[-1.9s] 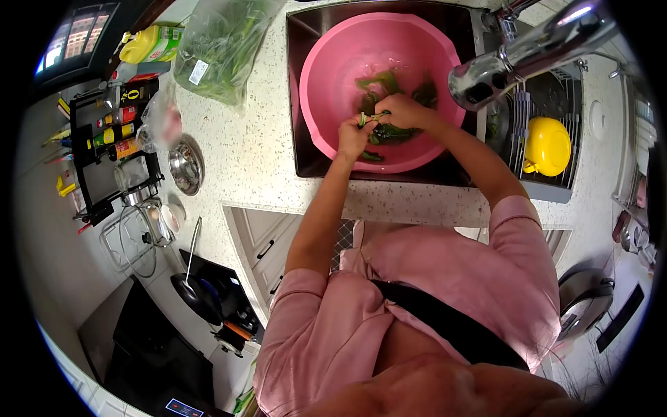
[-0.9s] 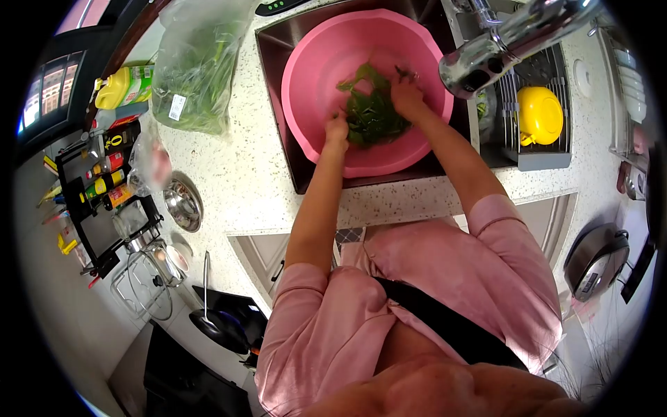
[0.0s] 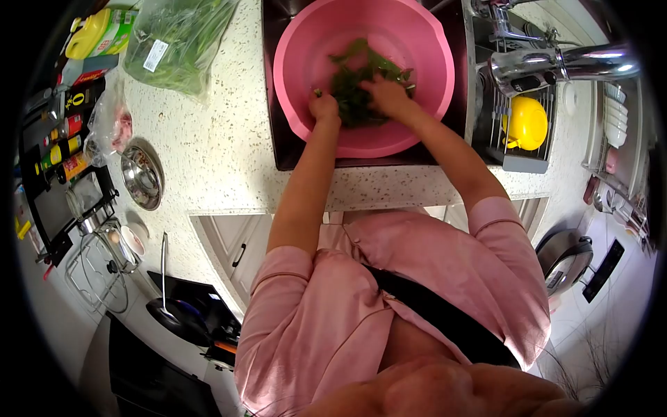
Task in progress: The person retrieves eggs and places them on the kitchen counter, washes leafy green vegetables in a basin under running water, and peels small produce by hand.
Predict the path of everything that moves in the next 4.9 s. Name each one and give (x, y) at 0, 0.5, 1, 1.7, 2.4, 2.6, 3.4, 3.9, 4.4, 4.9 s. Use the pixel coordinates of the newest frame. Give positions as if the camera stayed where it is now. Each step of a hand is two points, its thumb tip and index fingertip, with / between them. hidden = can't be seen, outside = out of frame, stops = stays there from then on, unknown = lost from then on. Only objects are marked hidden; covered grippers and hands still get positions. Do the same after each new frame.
bunch of leafy greens: (363, 87) (374, 86) (367, 86) (363, 92) (358, 99) (364, 100) (365, 103) (364, 96) (303, 113) (309, 130)
left hand: (322, 90)/(321, 88) (323, 91)/(324, 89) (324, 92)/(325, 90) (332, 79)/(324, 75) (351, 101)/(339, 103) (359, 110)/(346, 108) (366, 81)/(367, 88) (370, 91)/(364, 65) (312, 113)/(301, 90) (318, 126)/(302, 104)
right hand: (372, 97)/(368, 90) (411, 75)/(403, 64) (386, 73)/(395, 45) (376, 81)/(399, 54) (375, 104)/(367, 99) (346, 46)/(342, 36) (367, 101)/(367, 85) (400, 77)/(370, 72) (357, 72)/(352, 61) (362, 112)/(356, 92)

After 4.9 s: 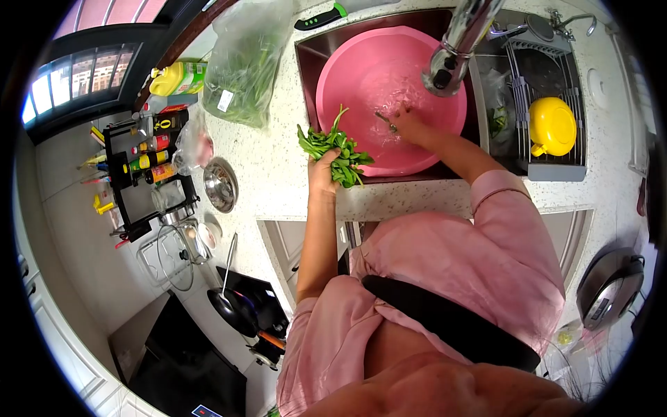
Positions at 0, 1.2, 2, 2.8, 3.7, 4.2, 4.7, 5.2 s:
bunch of leafy greens: (333, 152) (332, 127) (286, 172) (300, 206) (293, 215) (298, 213) (376, 142) (376, 142)
pink plastic basin: (390, 101) (390, 101) (389, 98) (398, 124) (383, 126) (385, 116) (394, 112) (395, 108)
left hand: (338, 149)/(328, 134) (338, 133)/(323, 119) (299, 161)/(287, 152) (287, 164)/(287, 154) (288, 169)/(283, 159) (300, 171)/(295, 158) (356, 135)/(335, 123) (333, 147)/(335, 140)
right hand: (400, 137)/(394, 120) (395, 70)/(383, 70) (348, 163)/(349, 155) (380, 119)/(395, 111) (409, 98)/(403, 98) (363, 178)/(377, 170) (446, 99)/(442, 92) (469, 126)/(462, 123)

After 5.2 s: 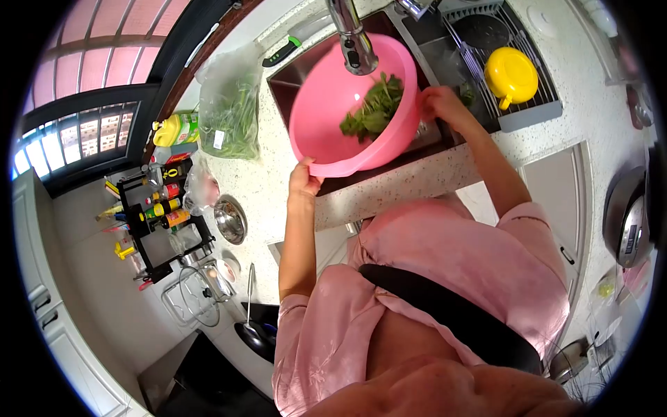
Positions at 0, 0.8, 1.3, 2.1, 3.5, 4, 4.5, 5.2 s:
pink plastic basin: (353, 106) (282, 130) (287, 134) (358, 107) stops
left hand: (313, 156)/(315, 151) (253, 206)/(253, 193) (256, 212)/(255, 199) (329, 156)/(323, 151) (395, 127)/(381, 128) (397, 130)/(387, 126) (438, 123)/(433, 117) (502, 63)/(496, 63)
right hand: (424, 101)/(418, 101) (381, 160)/(388, 156) (377, 124)/(387, 125) (417, 62)/(419, 46) (565, 17)/(561, 15) unknown

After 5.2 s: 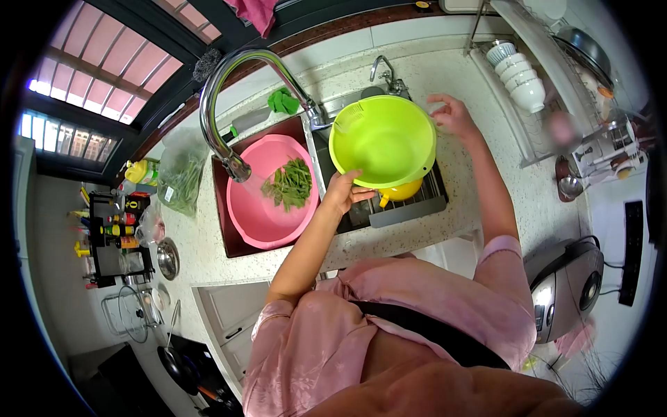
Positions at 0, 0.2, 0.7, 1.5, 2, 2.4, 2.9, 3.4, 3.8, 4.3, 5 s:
left hand: (360, 170)/(364, 168) (364, 164)/(369, 163) (374, 171)/(358, 167) (377, 162)/(385, 164) (380, 162)/(393, 169) (333, 210)/(345, 210) (313, 199)/(322, 198) (305, 224)/(313, 223) (274, 242)/(282, 239) (243, 256)/(251, 252) (246, 278)/(254, 271)
right hand: (436, 116)/(430, 103) (405, 96)/(415, 101) (400, 89)/(401, 83) (400, 78)/(401, 82) (403, 91)/(406, 91) (399, 91)/(407, 94) (411, 81)/(414, 87) (332, 168)/(327, 145) (300, 132)/(305, 130) (305, 132)/(312, 125) (300, 133)/(307, 131)

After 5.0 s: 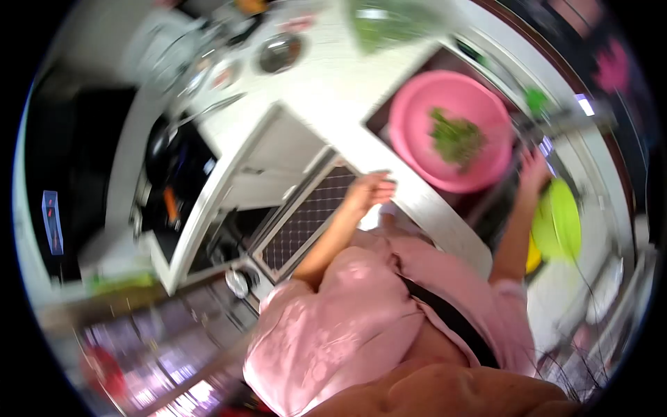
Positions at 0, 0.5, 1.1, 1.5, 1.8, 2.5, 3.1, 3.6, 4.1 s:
chrome faucet lever: (544, 152) (546, 164) (556, 159) (545, 163) (545, 165) (549, 167) (553, 167) (552, 158) (546, 169)
left hand: (382, 175)/(389, 174) (383, 180)/(389, 179) (406, 175)/(412, 178) (399, 180)/(407, 183) (401, 182)/(406, 183) (418, 187)/(421, 189) (417, 188)/(423, 190) (411, 200)/(420, 201) (352, 212)/(361, 211)
right hand: (537, 150)/(533, 149) (536, 152)/(548, 175) (552, 155)/(565, 167) (533, 157)/(547, 166) (528, 165)/(547, 168) (526, 180)/(537, 186) (542, 161)/(557, 177) (543, 153)/(569, 163) (514, 158)/(538, 164)

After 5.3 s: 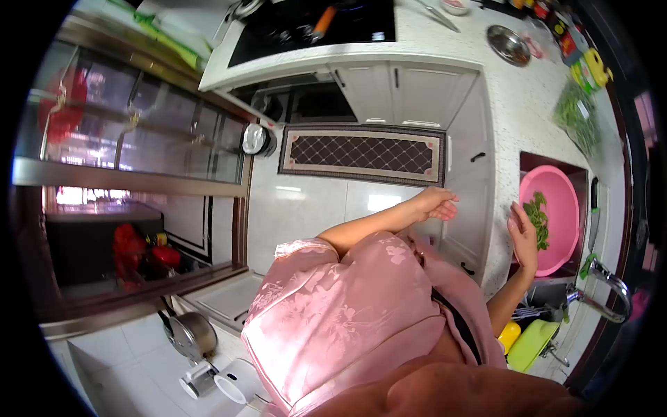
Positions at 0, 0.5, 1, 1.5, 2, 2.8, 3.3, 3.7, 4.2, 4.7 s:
small garlic clove: hidden hidden hidden hidden hidden hidden hidden hidden (170, 279) (150, 253)
left hand: (453, 194)/(457, 200) (277, 181)/(283, 181) (215, 215)/(220, 210) (190, 243)/(194, 239) (156, 257)/(158, 254) (163, 278)/(165, 279) (171, 287)/(173, 288) (171, 283)/(172, 285) (169, 277)/(171, 279) (153, 254)/(153, 254)
right hand: (510, 221)/(518, 205) (334, 159)/(335, 146) (225, 171)/(224, 168) (177, 225)/(179, 226) (157, 233)/(160, 234) (155, 252)/(157, 252) (164, 252)/(165, 253) (161, 261)/(162, 262) (162, 259)/(165, 260) (147, 253)/(149, 253)

